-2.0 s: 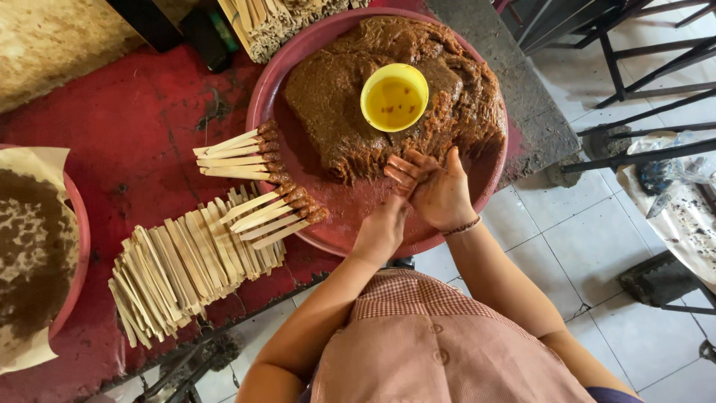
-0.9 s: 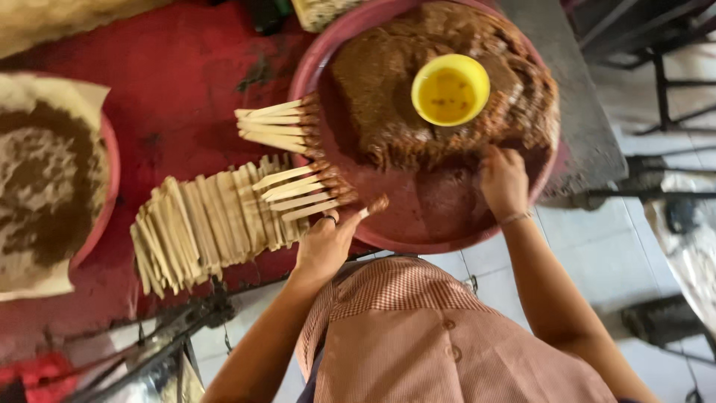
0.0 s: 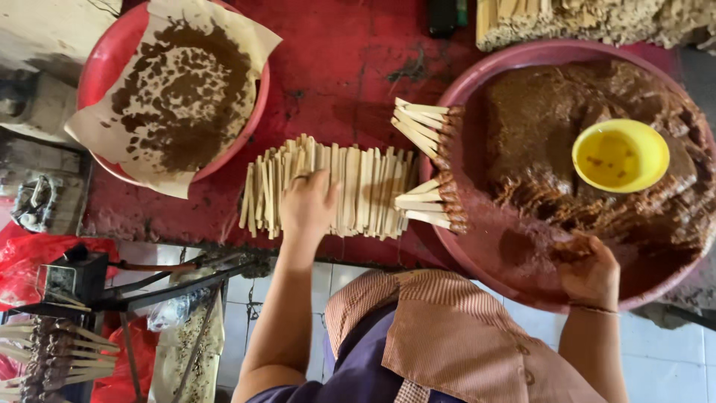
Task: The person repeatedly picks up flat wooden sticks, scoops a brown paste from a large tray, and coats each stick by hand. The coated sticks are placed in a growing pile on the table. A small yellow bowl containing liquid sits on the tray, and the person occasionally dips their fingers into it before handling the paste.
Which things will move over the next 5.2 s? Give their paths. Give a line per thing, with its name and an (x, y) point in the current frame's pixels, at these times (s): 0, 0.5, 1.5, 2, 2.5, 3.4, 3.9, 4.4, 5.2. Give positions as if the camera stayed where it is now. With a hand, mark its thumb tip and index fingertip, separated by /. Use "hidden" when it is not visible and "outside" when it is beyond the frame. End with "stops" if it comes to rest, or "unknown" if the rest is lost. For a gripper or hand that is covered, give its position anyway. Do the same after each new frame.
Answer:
flat wooden stick: hidden hidden (538, 243) (587, 252) (599, 252) (513, 254) (459, 249) stops
left hand: (345, 183)/(332, 175) (344, 189)/(328, 183) (533, 264)/(532, 258) (575, 268)/(576, 273) (598, 267)/(608, 251) (502, 271)/(515, 258) (439, 252)/(437, 253) (366, 189)/(345, 181) (486, 247)/(472, 229)
right hand: (590, 238)/(587, 242) (651, 206)/(659, 204) (596, 230)/(589, 223) (622, 229)/(618, 212) (702, 236)/(632, 210) (636, 201)/(650, 191) (656, 215)/(652, 205) (663, 227)/(659, 206) (525, 279)/(516, 272)

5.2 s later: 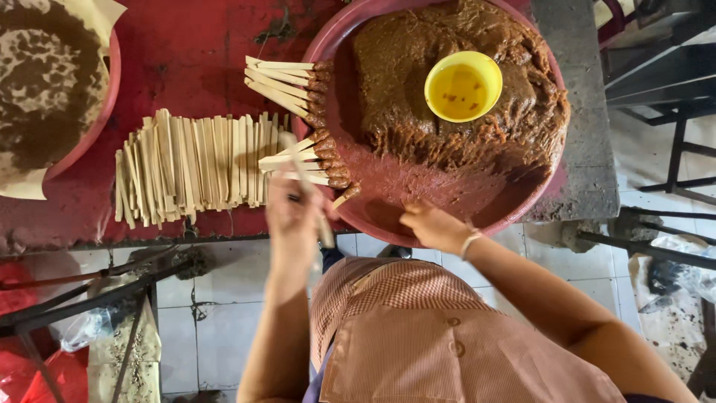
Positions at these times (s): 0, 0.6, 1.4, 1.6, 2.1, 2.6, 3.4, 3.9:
flat wooden stick: (307, 188) (431, 204) (444, 194) (453, 190) (456, 190) (443, 179) (345, 207) (342, 215)
left hand: (319, 192)/(309, 177) (425, 223)/(429, 214) (440, 209)/(441, 204) (446, 207)/(448, 201) (443, 213)/(445, 219) (431, 197)/(429, 189) (357, 230)/(343, 220) (243, 164)/(233, 167)
right hand: (410, 225)/(402, 220) (456, 176)/(450, 166) (508, 151)/(455, 148) (527, 153)/(467, 142) (492, 148)/(465, 150) (497, 127)/(469, 147) (481, 151)/(484, 128) (489, 158)/(489, 160)

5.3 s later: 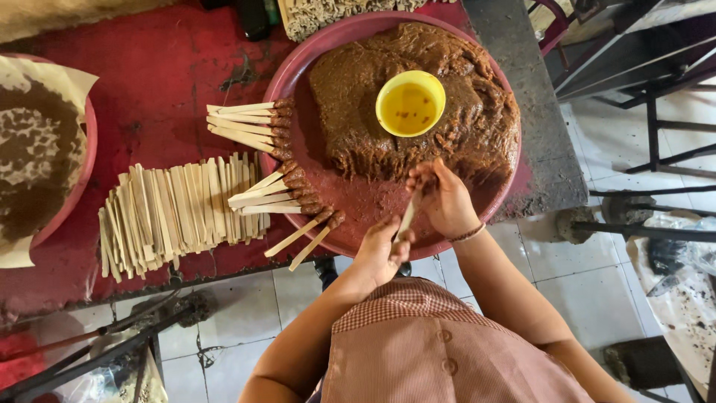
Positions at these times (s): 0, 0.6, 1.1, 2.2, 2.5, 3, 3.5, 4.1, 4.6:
flat wooden stick: (408, 215) (420, 200) (426, 203) (329, 236) (320, 246) stops
flat wooden stick: hidden hidden hidden hidden hidden hidden (154, 187) (408, 203) (421, 199)
left hand: (400, 217)/(406, 222) (414, 217)/(414, 211) (411, 221)/(414, 233) (337, 256)/(327, 240) (239, 224)/(226, 218) (193, 203)/(173, 205) (159, 211)/(160, 210) (400, 222)/(406, 218) (419, 211)/(423, 216)
right hand: (436, 167)/(418, 168) (478, 159)/(422, 157) (453, 163)/(434, 166) (466, 152)/(474, 135) (477, 162)/(478, 140) (511, 148)/(515, 151) (483, 140)/(484, 141) (437, 170)/(430, 164) (432, 166)/(427, 148)

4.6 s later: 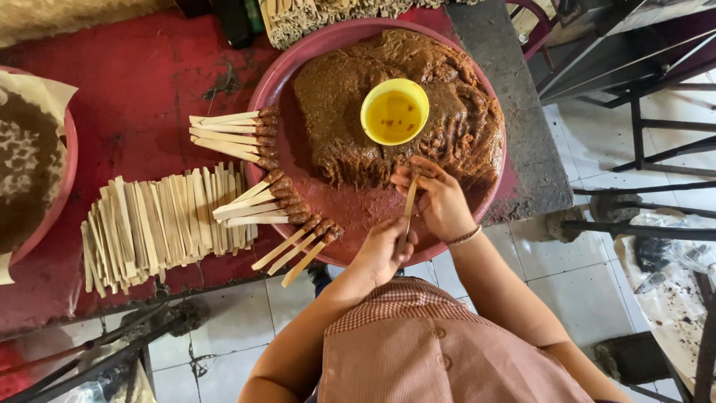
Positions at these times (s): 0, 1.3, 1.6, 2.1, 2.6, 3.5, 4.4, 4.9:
flat wooden stick: (409, 206) (407, 195) (370, 196) (340, 246) (326, 257) stops
flat wooden stick: hidden hidden hidden hidden hidden hidden (267, 213) (387, 227)
left hand: (406, 220)/(411, 224) (397, 212)/(396, 205) (364, 215)/(360, 202) (354, 270)/(344, 245) (311, 265)/(306, 247) (221, 215)/(200, 205) (264, 225)/(269, 219) (389, 233)/(384, 214)
right hand: (417, 175)/(412, 157) (459, 141)/(424, 152) (403, 126)/(393, 116) (434, 170)/(432, 158) (465, 179)/(458, 171) (441, 188)/(434, 175) (405, 234)/(398, 225) (427, 181)/(418, 185)

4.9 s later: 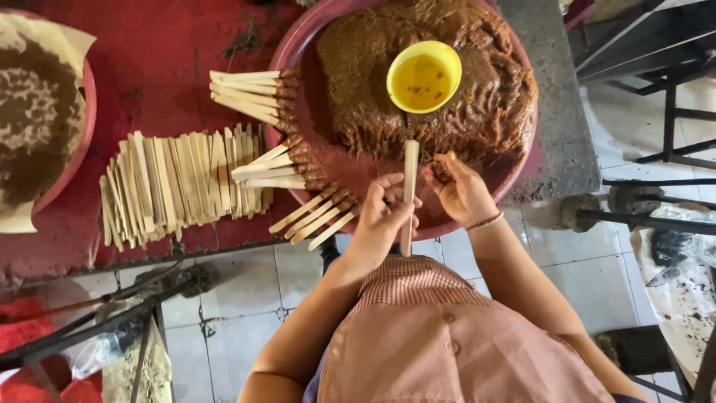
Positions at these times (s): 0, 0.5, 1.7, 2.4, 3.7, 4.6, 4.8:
flat wooden stick: (408, 196) (428, 191) (449, 198) (443, 195) (340, 231) stops
left hand: (410, 203)/(405, 184) (423, 198)/(424, 202) (442, 205)/(443, 217) (440, 202)/(441, 208) (274, 205)/(264, 195) (197, 168)/(199, 164) (187, 154)/(192, 154)
right hand: (449, 154)/(439, 158) (455, 145)/(442, 137) (486, 128)/(467, 155) (467, 130)/(449, 140) (501, 158)/(493, 153) (486, 113)/(485, 110) (500, 115)/(501, 126)

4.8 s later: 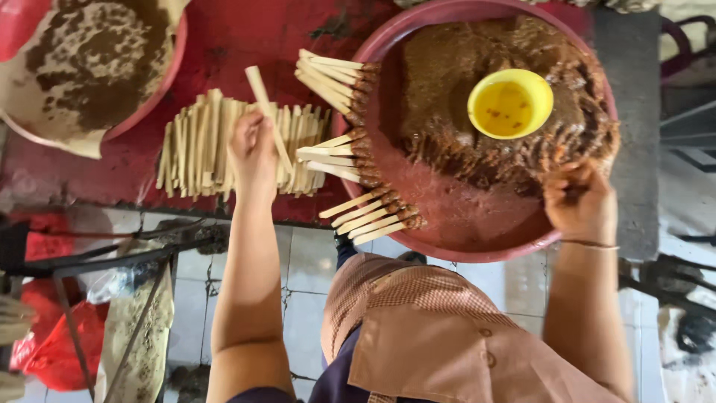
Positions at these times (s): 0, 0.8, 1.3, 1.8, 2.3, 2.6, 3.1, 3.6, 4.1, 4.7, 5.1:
flat wooden stick: (354, 203) (354, 203) (354, 203) (354, 203) (354, 203) (354, 203) (354, 203) (366, 200) (382, 209) (349, 91) (334, 78)
flat wooden stick: (364, 210) (364, 210) (364, 210) (364, 210) (364, 210) (364, 210) (364, 210) (367, 211) (388, 215) (354, 100) (334, 88)
flat wooden stick: (369, 218) (369, 218) (369, 218) (369, 218) (369, 218) (369, 218) (369, 218) (370, 219) (394, 219) (356, 107) (335, 95)
flat wooden stick: (380, 224) (380, 224) (380, 224) (380, 224) (380, 224) (380, 224) (380, 224) (380, 225) (398, 228) (357, 116) (334, 104)
flat wooden stick: (387, 231) (387, 231) (387, 231) (387, 231) (387, 231) (387, 231) (387, 231) (387, 233) (405, 233) (356, 121) (335, 108)
flat wooden stick: (268, 119) (506, 210) (518, 206) (538, 207) (517, 218) (498, 203) (406, 235) (399, 231) (412, 232) (350, 120) (337, 112)
left hand: (273, 121)/(277, 122) (489, 219)/(488, 227) (486, 223)/(491, 221) (511, 230)/(527, 216) (490, 231)/(491, 238) (475, 217)/(476, 217) (412, 256)/(407, 234) (361, 213)/(332, 213) (385, 240)/(381, 241) (343, 123)/(332, 132) (248, 93)/(255, 76)
right hand: (582, 159)/(581, 170) (533, 177)/(518, 169) (587, 180)/(523, 160) (605, 189)/(545, 153) (557, 175)/(529, 176) (554, 165)/(530, 171) (528, 175)/(538, 159) (542, 202)/(538, 194) (528, 221)/(522, 213) (423, 189)/(424, 183) (415, 177)/(415, 168)

